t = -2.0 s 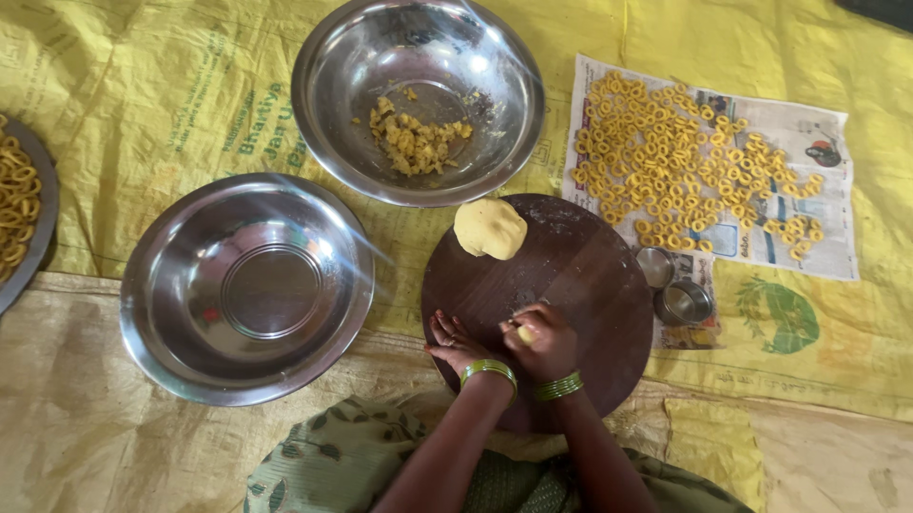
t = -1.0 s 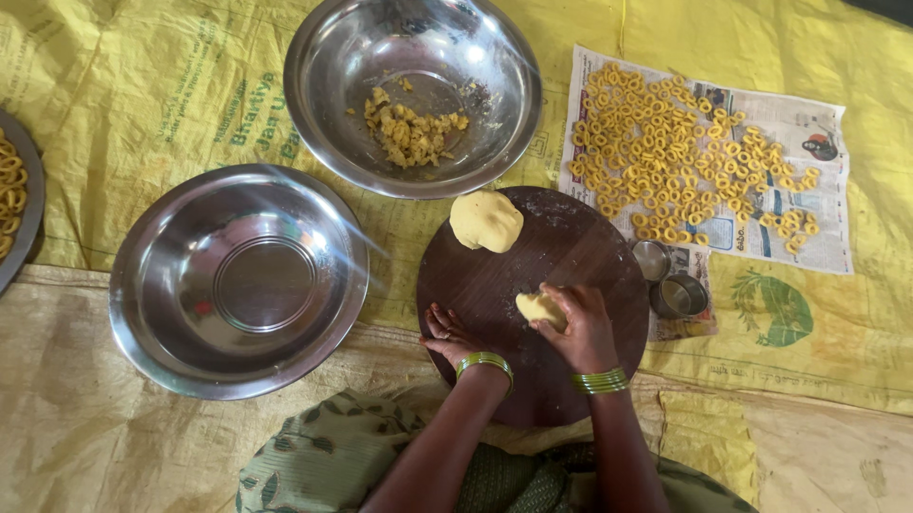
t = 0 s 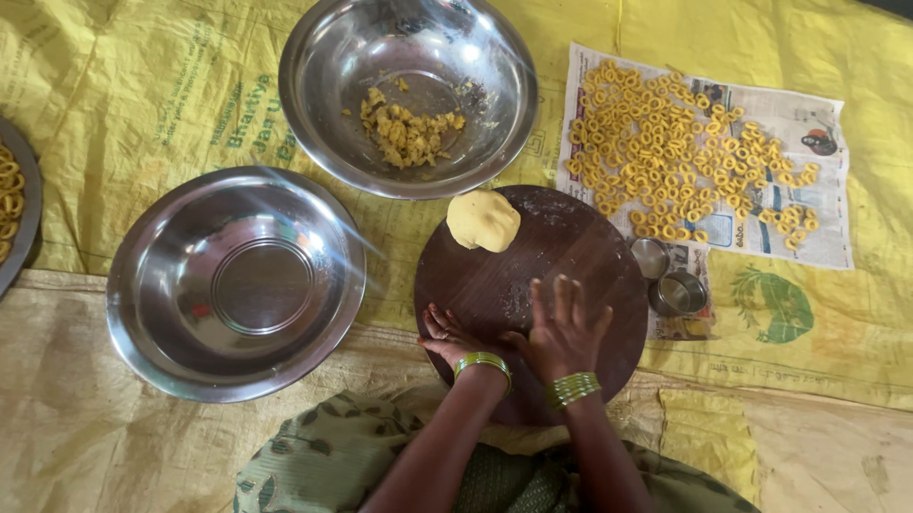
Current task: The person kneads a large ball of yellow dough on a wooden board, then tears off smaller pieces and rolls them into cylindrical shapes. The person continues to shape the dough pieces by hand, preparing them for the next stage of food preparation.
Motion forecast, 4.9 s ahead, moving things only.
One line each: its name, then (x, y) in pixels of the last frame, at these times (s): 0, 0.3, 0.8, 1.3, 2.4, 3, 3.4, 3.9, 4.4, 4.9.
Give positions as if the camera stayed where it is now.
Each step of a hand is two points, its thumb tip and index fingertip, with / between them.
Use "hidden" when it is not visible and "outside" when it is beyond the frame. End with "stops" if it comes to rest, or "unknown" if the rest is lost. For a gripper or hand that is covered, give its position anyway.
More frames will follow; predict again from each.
small yellow dough piece: (527, 333) (536, 343) (537, 340) hidden (537, 354) (533, 347) (535, 336) (536, 320) (520, 290) (533, 339)
left hand: (492, 341)/(445, 308) (494, 345)/(448, 306) (487, 345)/(448, 306) (493, 343)/(447, 305) (469, 379)/(452, 315) (502, 409)/(451, 315) (433, 369)/(449, 313) (442, 371)/(454, 312) (496, 400)/(450, 313) (467, 369)/(452, 312)
right hand: (504, 336)/(540, 279) (508, 299)/(546, 256) (529, 338)/(564, 318) (504, 372)/(505, 344) (529, 355)/(535, 335) (524, 304)/(534, 320) (520, 341)/(534, 351) (520, 342)/(534, 310) (511, 280)/(525, 284) (508, 379)/(531, 327)

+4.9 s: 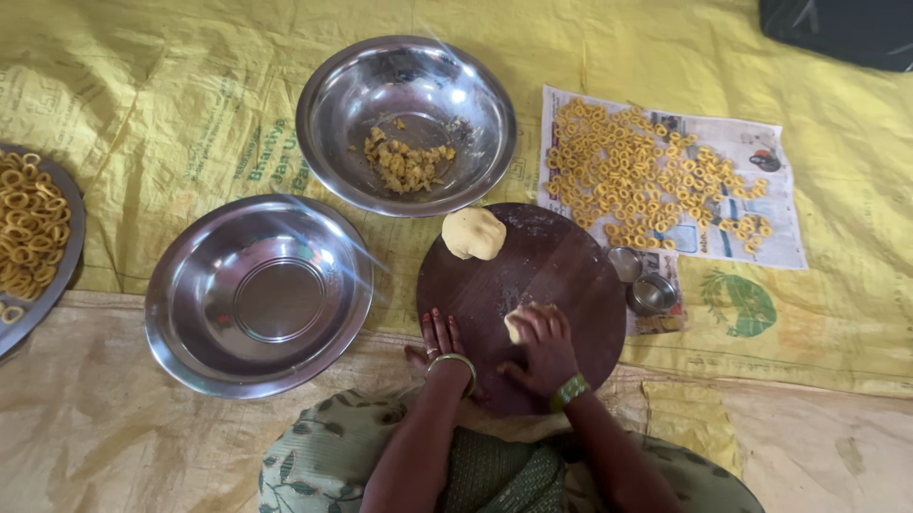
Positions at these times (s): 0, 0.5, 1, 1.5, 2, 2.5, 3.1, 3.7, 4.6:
small yellow dough piece: (515, 326) (542, 353) (516, 311) (510, 317) (543, 286) (536, 305) (502, 302) (525, 312) (528, 284)
left hand: (461, 371)/(445, 318) (449, 365)/(448, 320) (448, 366)/(446, 315) (463, 362)/(443, 318) (453, 349)/(446, 314) (448, 355)/(445, 319) (448, 355)/(444, 319) (456, 362)/(449, 328) (460, 369)/(446, 324)
right hand: (495, 362)/(513, 317) (560, 338)/(572, 333) (506, 302)/(522, 300) (501, 310)/(518, 306) (497, 328)/(540, 292) (536, 288)/(556, 278) (493, 264)/(495, 278) (498, 379)/(519, 332) (518, 263)/(539, 223)

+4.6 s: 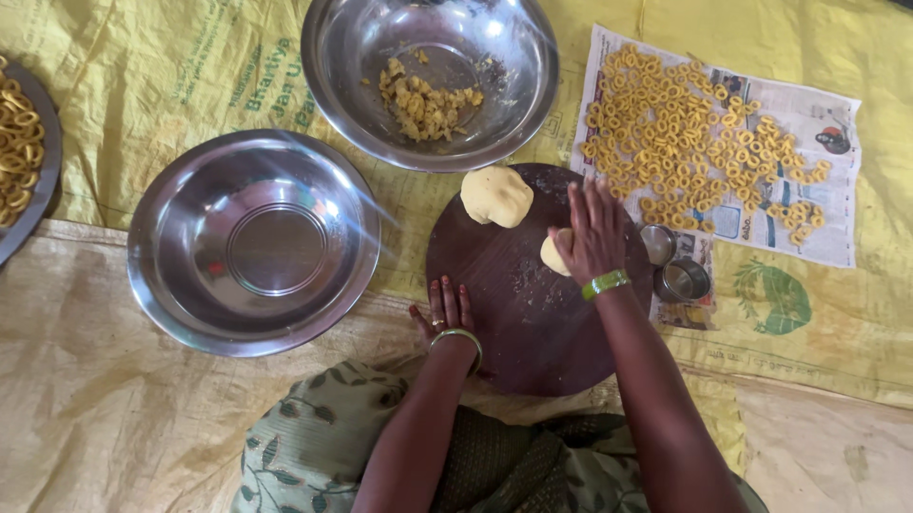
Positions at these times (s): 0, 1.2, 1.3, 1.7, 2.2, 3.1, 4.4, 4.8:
small yellow dough piece: (558, 252) (547, 297) (569, 288) (554, 307) (584, 258) hidden (584, 293) (565, 296)
left hand: (471, 336)/(460, 285) (487, 338)/(467, 282) (500, 353)/(465, 286) (513, 361)/(469, 284) (513, 371)/(468, 287) (495, 353)/(467, 291) (514, 373)/(469, 290) (516, 372)/(468, 289)
right hand: (550, 227)/(581, 182) (541, 257)/(544, 258) (566, 275)/(572, 266) (532, 315)/(553, 298) (563, 250)/(589, 240) (508, 286)/(524, 286) (567, 268)/(576, 266) (554, 289)/(562, 275)

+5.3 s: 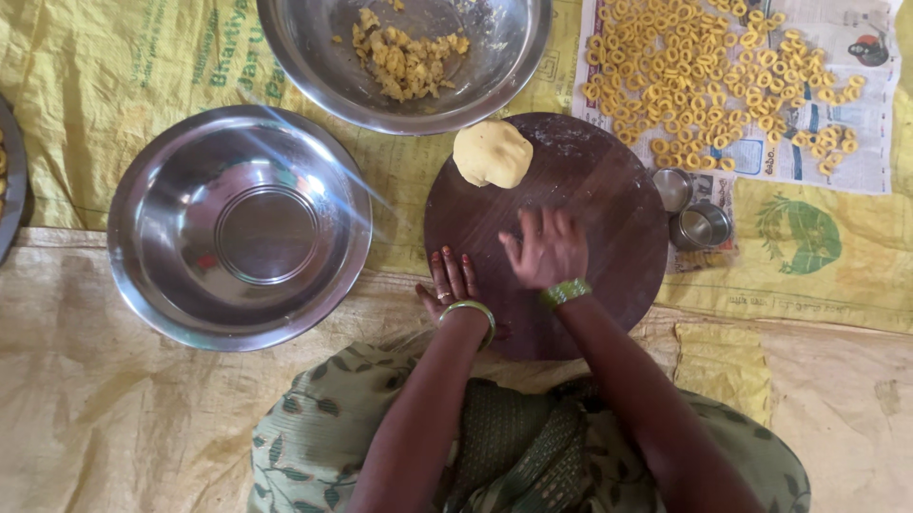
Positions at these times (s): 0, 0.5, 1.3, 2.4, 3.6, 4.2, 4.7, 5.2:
small yellow dough piece: (571, 256) (578, 253) (581, 252) (579, 280) (549, 315) (538, 236) (565, 213) (562, 281)
left hand: (510, 334)/(461, 258) (508, 341)/(459, 258) (466, 311)/(460, 265) (466, 308)/(459, 261) (467, 309)/(456, 257) (502, 341)/(455, 261) (502, 336)/(457, 259) (505, 332)/(459, 256)
right hand: (510, 235)/(534, 225) (584, 236)/(591, 197) (511, 199)/(553, 157) (507, 269)/(556, 234) (492, 367)/(539, 310) (534, 205)/(583, 178) (565, 150)/(618, 123) (512, 281)/(541, 235)

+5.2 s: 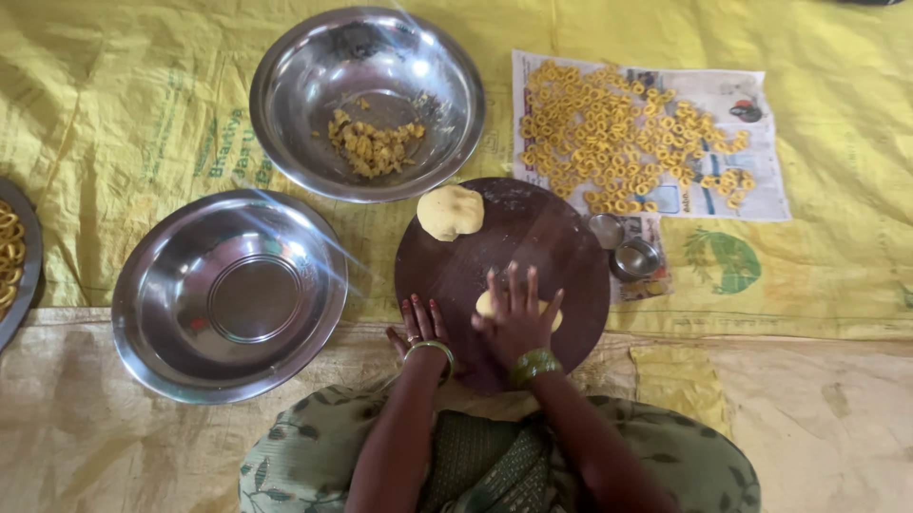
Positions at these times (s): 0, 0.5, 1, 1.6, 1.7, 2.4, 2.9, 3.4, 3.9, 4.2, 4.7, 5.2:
small yellow dough piece: (518, 309) (522, 332) (510, 263) (521, 274) (518, 282) (526, 334) (506, 333) (509, 331) (532, 319) (548, 324) (569, 336) (563, 325)
left hand: (477, 366)/(429, 300) (472, 365)/(431, 301) (478, 369)/(430, 302) (482, 365)/(431, 299) (482, 365)/(432, 299) (477, 381)/(456, 343) (440, 333)/(440, 328) (443, 314)/(433, 310) (522, 321)/(527, 294) (521, 310)/(536, 298) (442, 264)/(423, 248) (444, 270)/(400, 221)
right hand: (474, 314)/(495, 272) (478, 364)/(494, 317) (500, 232)/(524, 190) (502, 253)/(528, 218) (496, 271)/(516, 236) (486, 383)/(491, 336) (546, 348)/(559, 307) (524, 354)/(533, 307) (531, 336)/(538, 314) (562, 330)/(555, 327) (569, 328)/(561, 327) (566, 323)/(558, 315)

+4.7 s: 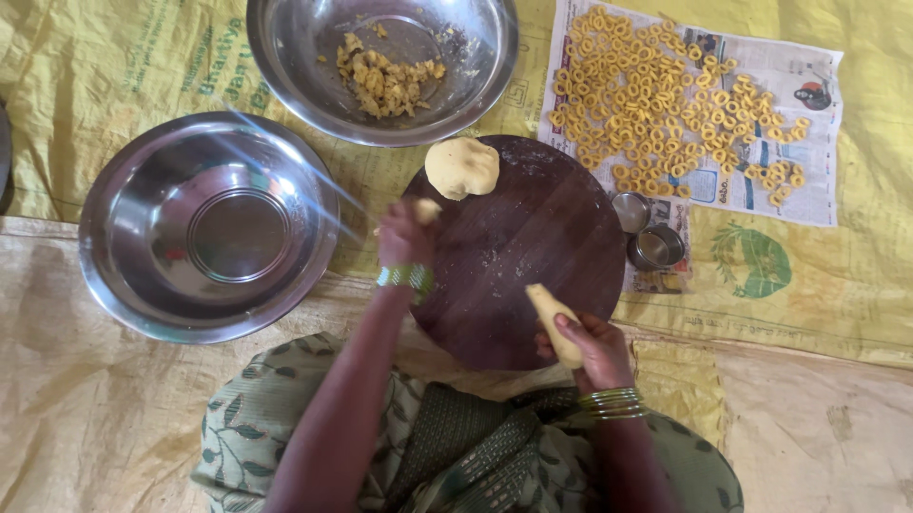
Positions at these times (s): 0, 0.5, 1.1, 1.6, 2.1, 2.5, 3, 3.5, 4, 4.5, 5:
small yellow dough piece: (556, 323) (552, 312) (533, 298) (539, 285) (543, 300) (545, 293) (565, 293) (611, 292) (585, 291) (543, 291) (529, 313)
tapered yellow dough piece: (421, 212) (419, 196) stops
left hand: (433, 227)/(415, 208) (434, 234)/(393, 175) (485, 239)/(439, 194) (541, 297)/(542, 258) (547, 316)/(560, 276) (547, 306)/(550, 277) (526, 277)/(529, 257) (407, 199)/(394, 198) (422, 193)/(387, 189) (435, 197)/(396, 197) (532, 251)/(508, 222)
right hand: (558, 316)/(550, 312) (554, 311)/(548, 300) (531, 326)/(535, 281) (550, 311)/(563, 274) (588, 293)/(540, 295) (554, 314)/(561, 286) (595, 308)/(596, 289) (624, 294)/(622, 279) (595, 293)/(596, 276) (563, 301)/(565, 273) (566, 307)/(524, 285)

